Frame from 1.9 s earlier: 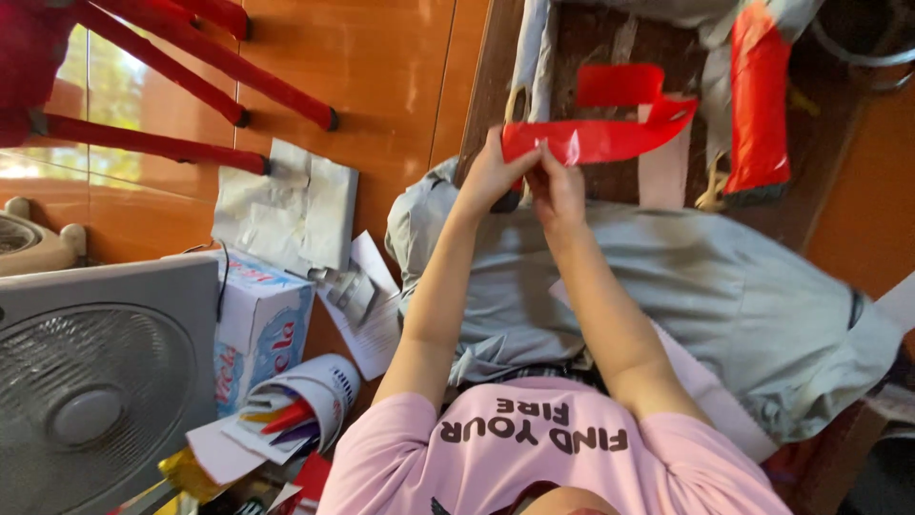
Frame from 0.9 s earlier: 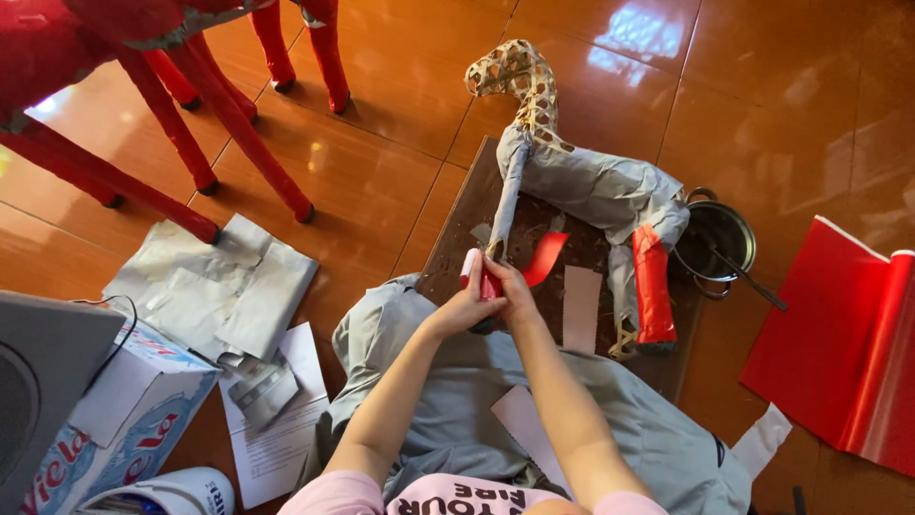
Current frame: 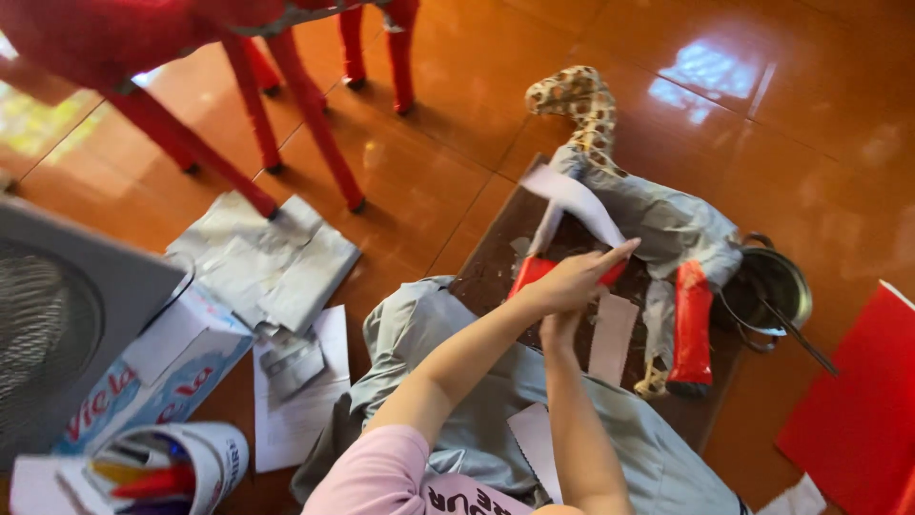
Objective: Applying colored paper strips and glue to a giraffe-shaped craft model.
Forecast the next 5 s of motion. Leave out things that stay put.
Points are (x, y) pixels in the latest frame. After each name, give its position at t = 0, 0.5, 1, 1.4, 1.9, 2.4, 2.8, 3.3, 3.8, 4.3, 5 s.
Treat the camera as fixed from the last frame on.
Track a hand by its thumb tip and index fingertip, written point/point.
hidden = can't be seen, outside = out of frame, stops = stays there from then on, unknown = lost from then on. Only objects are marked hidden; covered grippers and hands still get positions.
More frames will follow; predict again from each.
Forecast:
red paper strip with white backing: (586, 222) (558, 297) (569, 297) (510, 269) (539, 188) (603, 271) (572, 276) (522, 257) (585, 203) (576, 254) (528, 214)
left hand: (606, 276)/(631, 232) (539, 301)/(522, 274) (534, 293)/(519, 275) (538, 300)/(517, 251) (560, 216)/(562, 181) (540, 271)/(522, 241) (539, 285)/(531, 253) (549, 303)/(528, 247) (578, 230)/(587, 188) (547, 261)/(537, 241) (554, 277)/(547, 211)
right hand: (548, 277)/(575, 261) (559, 293)/(555, 287) (544, 282)/(542, 276) (532, 256)/(521, 260) (538, 255)/(550, 248) (550, 271)/(545, 268) (552, 272)/(540, 283) (550, 244)/(533, 248) (538, 244)/(552, 236) (555, 255)/(550, 252) (557, 215)/(543, 219)

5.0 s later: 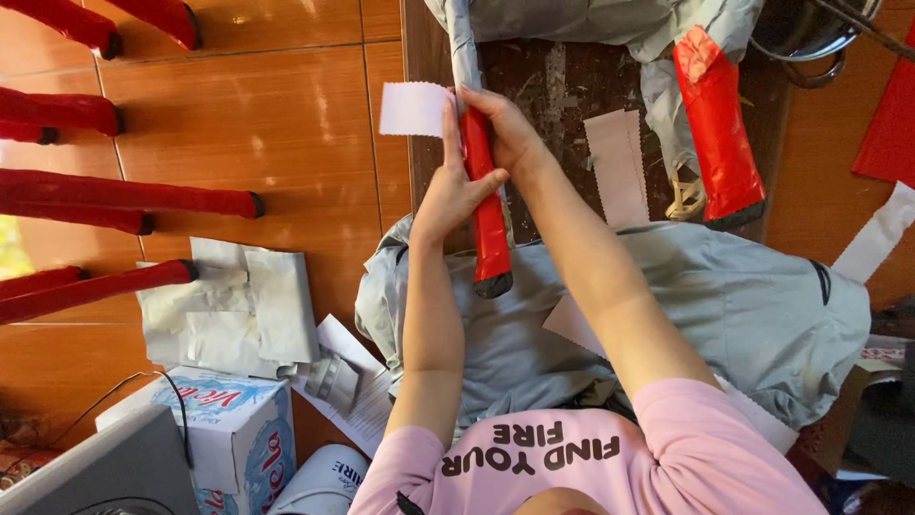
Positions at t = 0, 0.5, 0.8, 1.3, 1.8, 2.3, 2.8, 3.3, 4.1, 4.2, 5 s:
giraffe-shaped bamboo and paper model: (579, 17) (588, 7) outside outside (577, 4) (568, 11) (564, 26) (570, 21) (566, 26) (563, 26) (572, 20)
red paper strip with white backing: (426, 112) (448, 104) (440, 103) (439, 104) (438, 111) (455, 103) (456, 117) (459, 111) (497, 107) (495, 105) (484, 121)
thin glue applicator stick: hidden hidden hidden hidden (757, 85) (534, 123) (516, 121) outside (823, 111) stops
left hand: (505, 170)/(444, 97) (450, 119)/(386, 80) (444, 118)/(393, 84) (430, 115)/(441, 106) (422, 121)/(430, 103) (439, 113)/(444, 96) (454, 134)/(440, 90) (453, 128)/(448, 97) (403, 109)/(454, 85) (401, 108)/(453, 84) (495, 129)/(469, 104)
right hand: (461, 83)/(450, 96) (608, 86)/(607, 43) outside (810, 114)/(806, 106) (762, 91)/(744, 102) (590, 163)/(582, 141) (552, 157)/(543, 143) (793, 64)/(791, 35) (469, 137)/(491, 123) (485, 119)/(489, 115) (505, 127)/(504, 127)

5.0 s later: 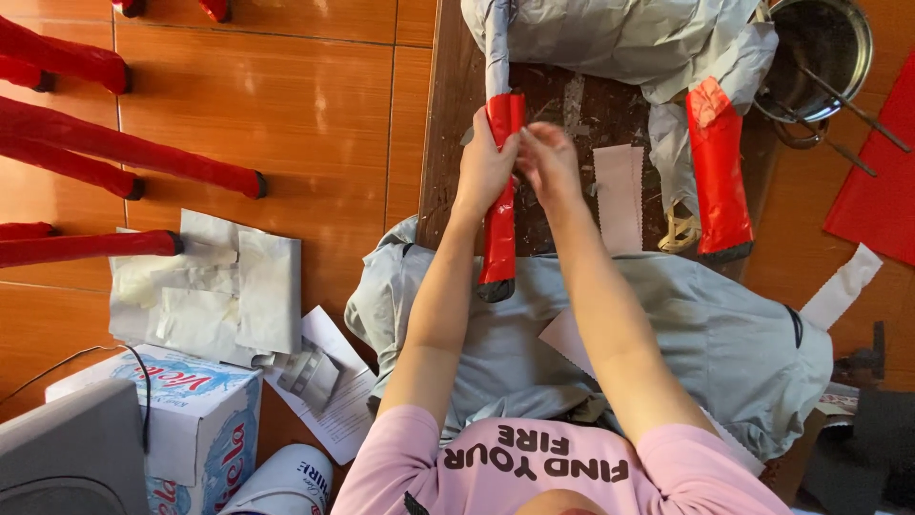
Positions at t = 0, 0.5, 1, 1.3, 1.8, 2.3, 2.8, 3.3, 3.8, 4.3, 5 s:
giraffe-shaped bamboo and paper model: (608, 31) (620, 34) (571, 33) (543, 101) (531, 116) (581, 175) (649, 150) (678, 144) (425, 181) (446, 132) (450, 106)
red paper strip with white backing: (505, 119) (505, 125) (481, 125) (484, 143) (466, 157) (469, 195) (514, 159) (543, 143) (606, 224) (544, 213) (556, 204)
long white-backed paper strips with zigzag edges: (593, 358) (593, 358) (593, 358) (593, 358) (593, 358) (593, 358) (593, 358) (593, 358) (593, 358) (593, 358) (643, 449)
left hand: (519, 128)/(493, 99) (526, 144)/(469, 94) (483, 115)/(479, 94) (487, 113)/(472, 84) (477, 121)/(449, 86) (482, 138)/(455, 107) (478, 184)/(448, 162) (509, 240)/(491, 188) (503, 261)/(505, 216) (461, 212)/(499, 206) (544, 426)/(541, 389)
right hand: (523, 128)/(521, 127) (504, 97)/(503, 93) (506, 170)/(494, 152) (485, 219)/(480, 194) (479, 253)/(476, 224) (496, 285)/(494, 241) (521, 216)/(515, 181) (574, 282)/(554, 215) (557, 300)/(547, 282) (545, 360)/(538, 326) (612, 454)/(594, 418)

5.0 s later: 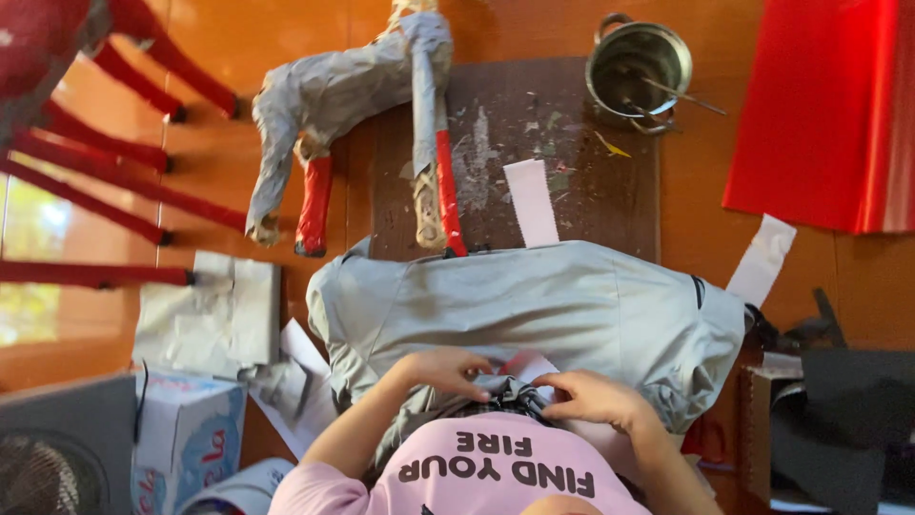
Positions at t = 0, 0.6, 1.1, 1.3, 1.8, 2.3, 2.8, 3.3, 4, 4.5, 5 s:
black paper square: (851, 393) (851, 393) (851, 393) (851, 393) (851, 393) (851, 393) (851, 393) (851, 393) (851, 393) outside outside
long white-backed paper strips with zigzag edges: (586, 422) (578, 382) (589, 372) (577, 372) (576, 359) (614, 358) (591, 372) (542, 347) (589, 351) (627, 375) (623, 373)
left hand: (486, 397)/(492, 373) (455, 414)/(459, 397) (432, 406)/(420, 416) (425, 362)/(426, 370) (424, 216)/(430, 210) (431, 209)/(434, 202) (439, 272)/(464, 249) (494, 301)/(505, 289) (474, 275)/(479, 269) (459, 271)/(462, 259) (479, 268)/(486, 269)
right hand: (547, 416)/(535, 390) (554, 411)/(543, 386) (568, 386)/(554, 343) (566, 385)/(561, 336) (584, 376)/(584, 337) (633, 363)/(613, 338) (569, 343)/(551, 324) (548, 344)/(530, 310) (616, 332)/(617, 297) (812, 363)/(884, 350) (831, 303)/(845, 310)

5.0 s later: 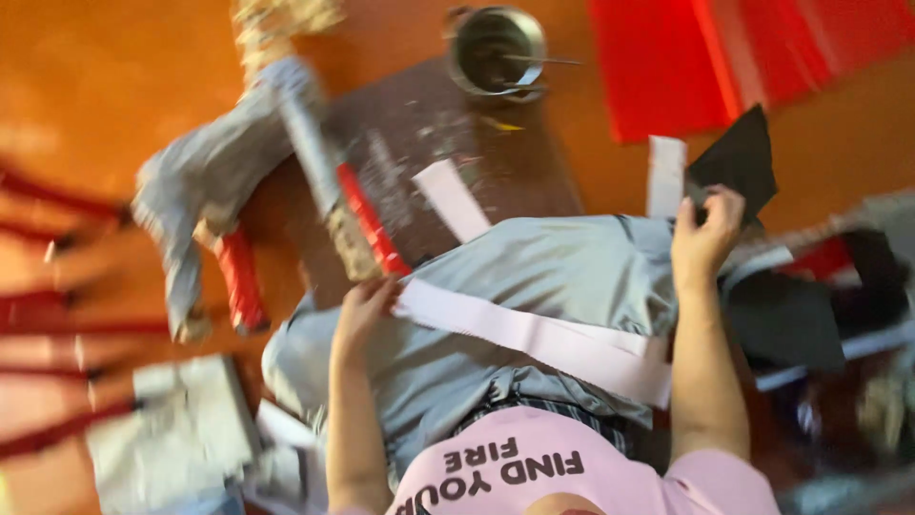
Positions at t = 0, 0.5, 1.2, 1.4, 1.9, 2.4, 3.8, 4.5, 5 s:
black paper square: (735, 164) (429, 288) (405, 269) (398, 266) (386, 266) (388, 262) (372, 277) (388, 278) (387, 276)
long white-backed paper strips with zigzag edges: (529, 336) (473, 345) stops
left hand: (388, 283)/(397, 281) (421, 273)/(410, 258) (373, 260)/(386, 255) (367, 262)/(379, 252) (358, 265)/(375, 255) (358, 274)/(378, 262) (381, 264)/(342, 248) (394, 255)/(369, 232) (393, 253)/(372, 230)
right hand: (686, 202)/(698, 204) (424, 338)/(422, 324) (427, 456)/(344, 435) (461, 503)/outside (439, 238)/(453, 211) (465, 236)/(465, 232) (383, 263)/(395, 257) (408, 234)/(409, 243) (418, 317)/(409, 303)

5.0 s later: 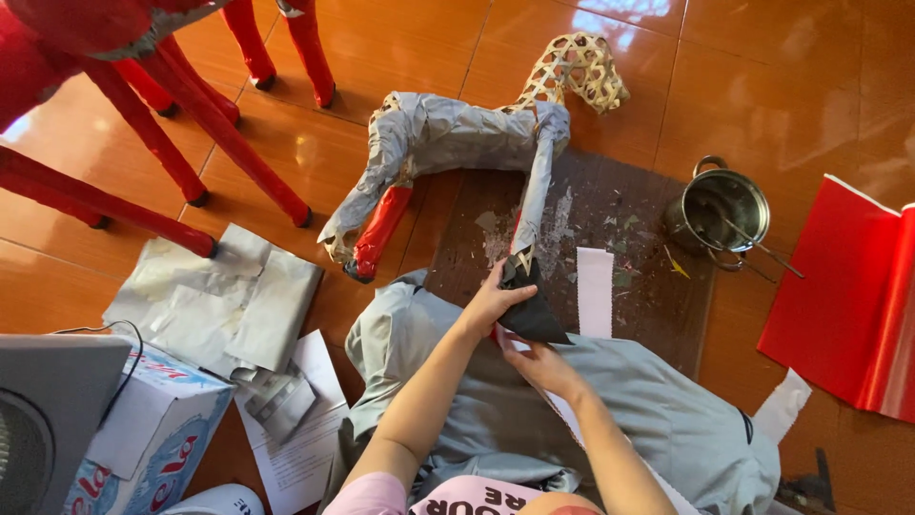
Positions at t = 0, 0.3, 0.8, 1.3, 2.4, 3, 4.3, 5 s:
giraffe-shaped bamboo and paper model: (465, 136) (469, 137) (468, 142) (471, 140) (459, 132) (461, 133) (478, 129) (505, 118)
red paper strip with white backing: hidden hidden hidden hidden (513, 225) (509, 227) hidden (541, 220)
black paper square: (530, 305) (531, 301) (525, 294) (520, 295) (517, 289) (511, 289) (506, 288) (503, 288)
long red paper strip with white backing: hidden hidden hidden hidden hidden hidden (672, 367) (754, 284)
left hand: (534, 289)/(522, 259) (535, 292)/(525, 265) (522, 276)/(529, 269) (521, 275)/(534, 270) (533, 290)/(526, 262) (527, 289)/(521, 264) (520, 288)/(500, 255) (517, 287)/(514, 274)
right hand: (505, 351)/(500, 333) (529, 311)/(513, 300) (529, 276)/(545, 259) (534, 257)/(555, 237) (574, 300)/(593, 280) (575, 370)/(585, 342) (678, 361)/(685, 352) (713, 213)/(711, 213)

